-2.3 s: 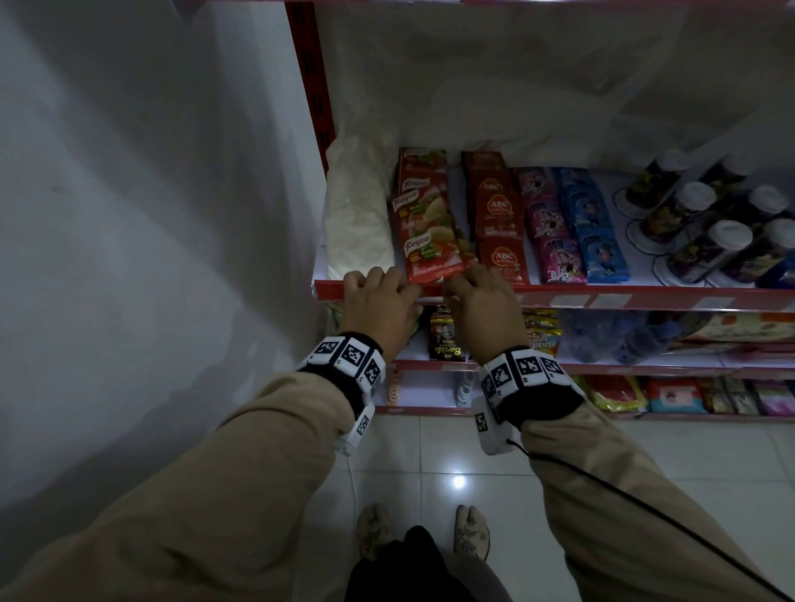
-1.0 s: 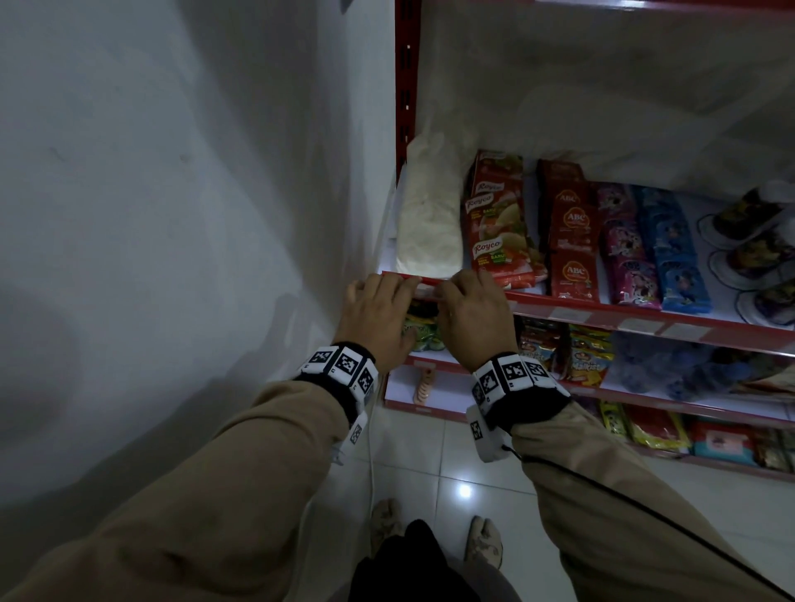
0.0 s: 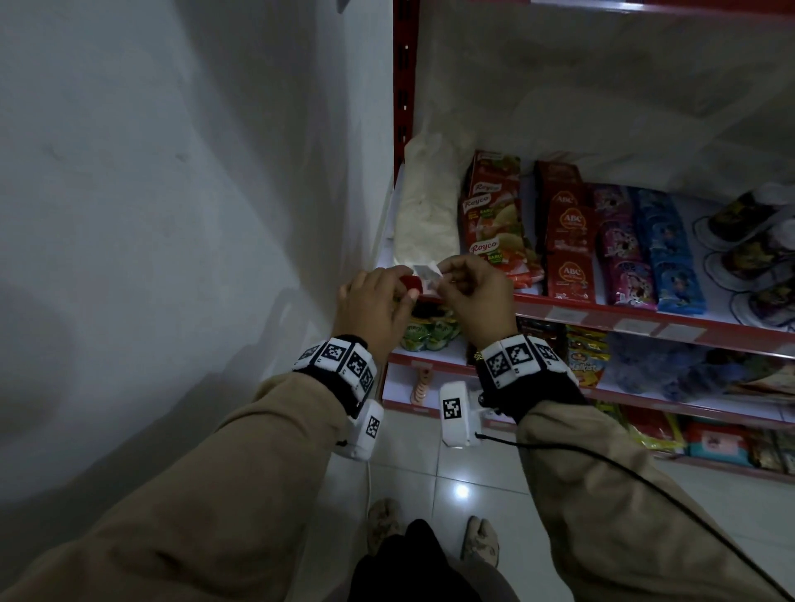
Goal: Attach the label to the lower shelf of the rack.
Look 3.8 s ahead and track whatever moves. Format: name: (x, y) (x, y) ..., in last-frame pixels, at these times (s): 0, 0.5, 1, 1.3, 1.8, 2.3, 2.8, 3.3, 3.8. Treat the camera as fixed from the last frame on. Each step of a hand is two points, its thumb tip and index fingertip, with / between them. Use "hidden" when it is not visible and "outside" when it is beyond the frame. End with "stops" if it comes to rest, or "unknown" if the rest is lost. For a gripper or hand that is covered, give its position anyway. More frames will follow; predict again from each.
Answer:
small white price label: (426, 276) (422, 289) (423, 300) (435, 269) (423, 292) stops
left hand: (411, 292)/(405, 273) (411, 289)/(406, 291) (410, 294)/(407, 288) (405, 297)/(403, 287) (401, 288)/(401, 284) (403, 287)/(397, 284) (398, 288)/(400, 281) (401, 331)/(405, 310) (413, 345)/(405, 310)
right hand: (439, 283)/(440, 274) (435, 282)/(435, 278) (433, 287)/(421, 283) (458, 270)/(451, 265) (438, 293)/(436, 285) (446, 295)/(446, 291) (465, 306)/(457, 290) (495, 349)/(489, 327) (491, 362)/(480, 335)

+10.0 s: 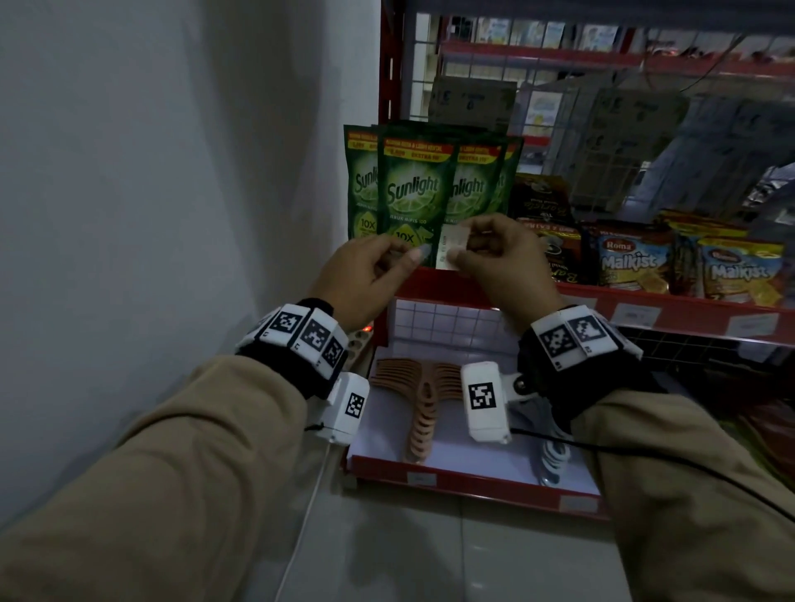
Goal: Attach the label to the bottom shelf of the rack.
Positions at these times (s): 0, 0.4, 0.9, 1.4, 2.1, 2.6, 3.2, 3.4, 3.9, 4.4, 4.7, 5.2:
small white price label: (452, 246) (431, 250) (428, 247) (416, 272) (413, 290) stops
small white price label: (580, 303) (580, 303) (580, 303) (580, 303) (580, 303) (580, 303) (580, 303) (580, 303) (559, 305) (571, 278) (571, 275) (561, 291)
left hand: (420, 253)/(412, 258) (422, 264)/(409, 272) (410, 279)/(401, 256) (404, 278)/(397, 265) (403, 277)/(395, 269) (399, 282)/(396, 267) (532, 307)/(519, 282) (548, 313)/(536, 281) (550, 311)/(543, 288) (549, 281)/(537, 277) (547, 291)/(538, 277) (545, 292)/(536, 284)
right hand: (453, 250)/(459, 232) (429, 257)/(437, 230) (450, 245)/(447, 243) (429, 267)/(430, 264) (429, 283)/(428, 274) (446, 292)/(444, 270) (566, 309)/(568, 290) (569, 308)/(574, 289) (571, 300)/(567, 292) (567, 283)/(578, 260) (595, 262)/(586, 259) (578, 281)/(573, 278)

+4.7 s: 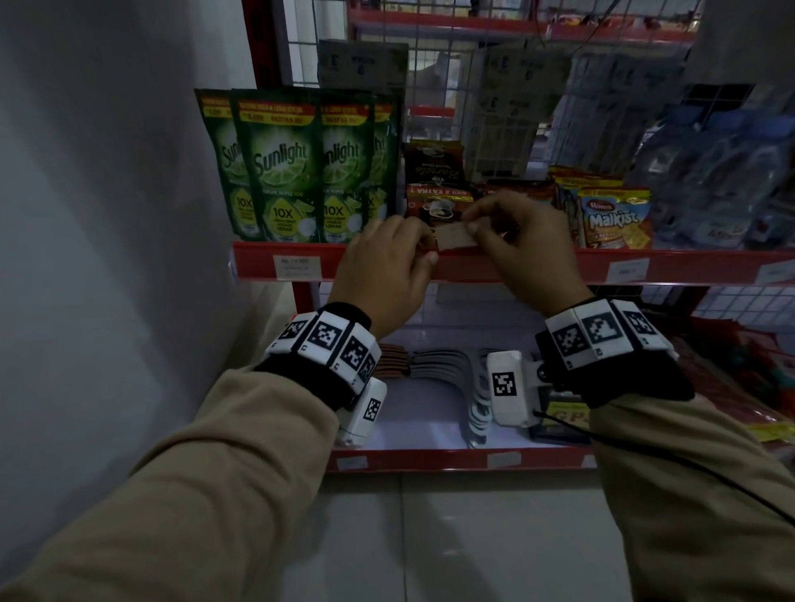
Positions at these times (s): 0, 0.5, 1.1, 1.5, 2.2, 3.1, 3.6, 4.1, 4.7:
small white price label: (453, 236) (447, 254) (452, 270) stops
small white 1,500 price label: (522, 271) (522, 271) (522, 271) (522, 271) (522, 271) hidden hidden (541, 235) (544, 241)
left hand: (433, 255)/(425, 242) (432, 257)/(425, 250) (431, 258)/(419, 259) (430, 257)/(418, 258) (457, 284)/(450, 248) (501, 279)/(496, 255) (506, 283)/(499, 258) (523, 262)/(505, 242) (510, 260)/(505, 250)
right hand: (475, 220)/(465, 218) (462, 242)/(457, 239) (469, 267)/(469, 260) (468, 270)/(470, 263) (527, 274)/(538, 254) (531, 275)/(531, 259) (525, 276)/(528, 261) (549, 238)/(550, 217) (563, 235)/(558, 229)

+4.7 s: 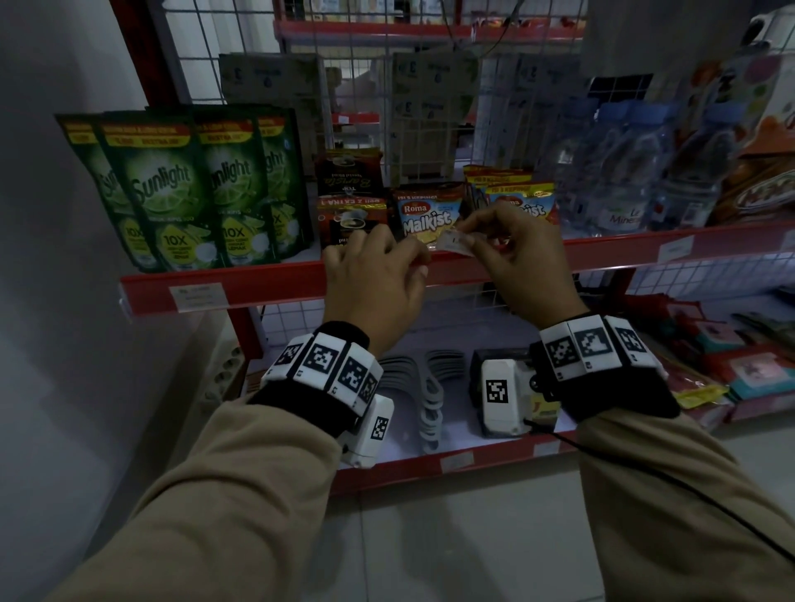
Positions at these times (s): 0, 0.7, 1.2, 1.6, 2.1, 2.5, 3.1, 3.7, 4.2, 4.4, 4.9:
small white 1,500 price label: (453, 242) (444, 271) stops
left hand: (420, 265)/(415, 255) (426, 265)/(421, 256) (425, 262)/(421, 261) (425, 264)/(421, 261) (426, 302)/(416, 260) (439, 418)/(440, 382) (437, 495)/(439, 453) (435, 495)/(436, 455) (444, 499)/(444, 455) (450, 506)/(446, 462) (449, 500)/(435, 462)
right hand: (467, 235)/(461, 230) (451, 265)/(453, 253) (455, 269)/(463, 259) (458, 271)/(466, 260) (481, 277)/(475, 253) (483, 396)/(477, 381) (484, 489)/(472, 457) (471, 475)/(473, 460) (474, 480)/(470, 463) (474, 481)/(468, 461) (468, 461)/(467, 455)

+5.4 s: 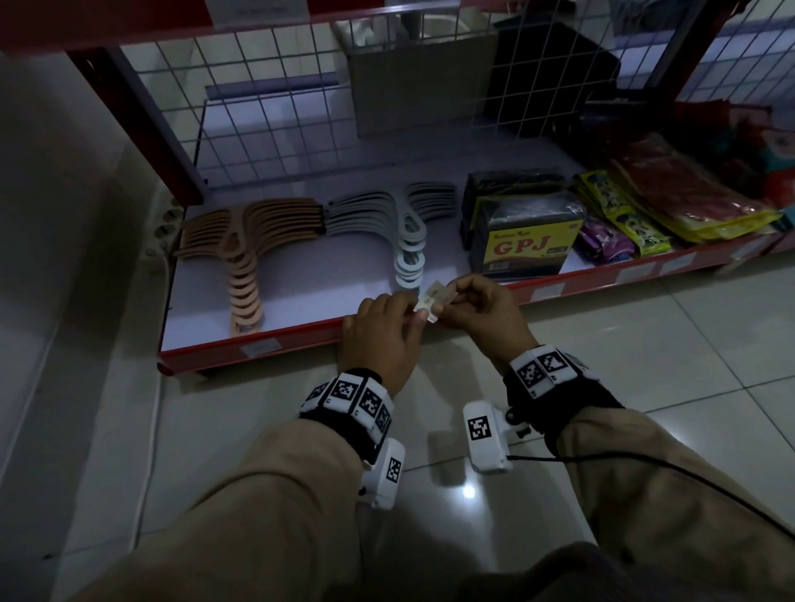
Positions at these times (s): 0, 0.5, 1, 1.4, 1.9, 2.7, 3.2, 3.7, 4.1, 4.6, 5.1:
small white price label: (434, 302) (436, 316) (430, 310) (431, 300) (428, 314) (426, 316) (424, 315) (419, 317) stops
small white price label: (261, 348) (261, 348) (261, 348) (261, 348) (261, 348) (261, 348) (261, 348) (261, 348) (261, 348) (261, 348) (279, 307)
left hand: (419, 309)/(413, 305) (416, 320)/(412, 317) (413, 316)/(409, 315) (412, 322)/(407, 327) (415, 329)/(407, 305) (408, 332)/(406, 312) (402, 329)/(403, 308) (315, 358)/(316, 319) (254, 388)/(255, 343) (246, 382)/(247, 352) (239, 368)/(245, 340)
right hand: (437, 309)/(446, 296) (451, 310)/(444, 287) (448, 299)/(442, 299) (451, 291)/(444, 292) (451, 309)/(441, 304) (450, 310)/(443, 308) (456, 317)/(448, 306) (373, 350)/(372, 320) (301, 380)/(298, 336) (295, 358)/(282, 344) (275, 341)/(271, 335)

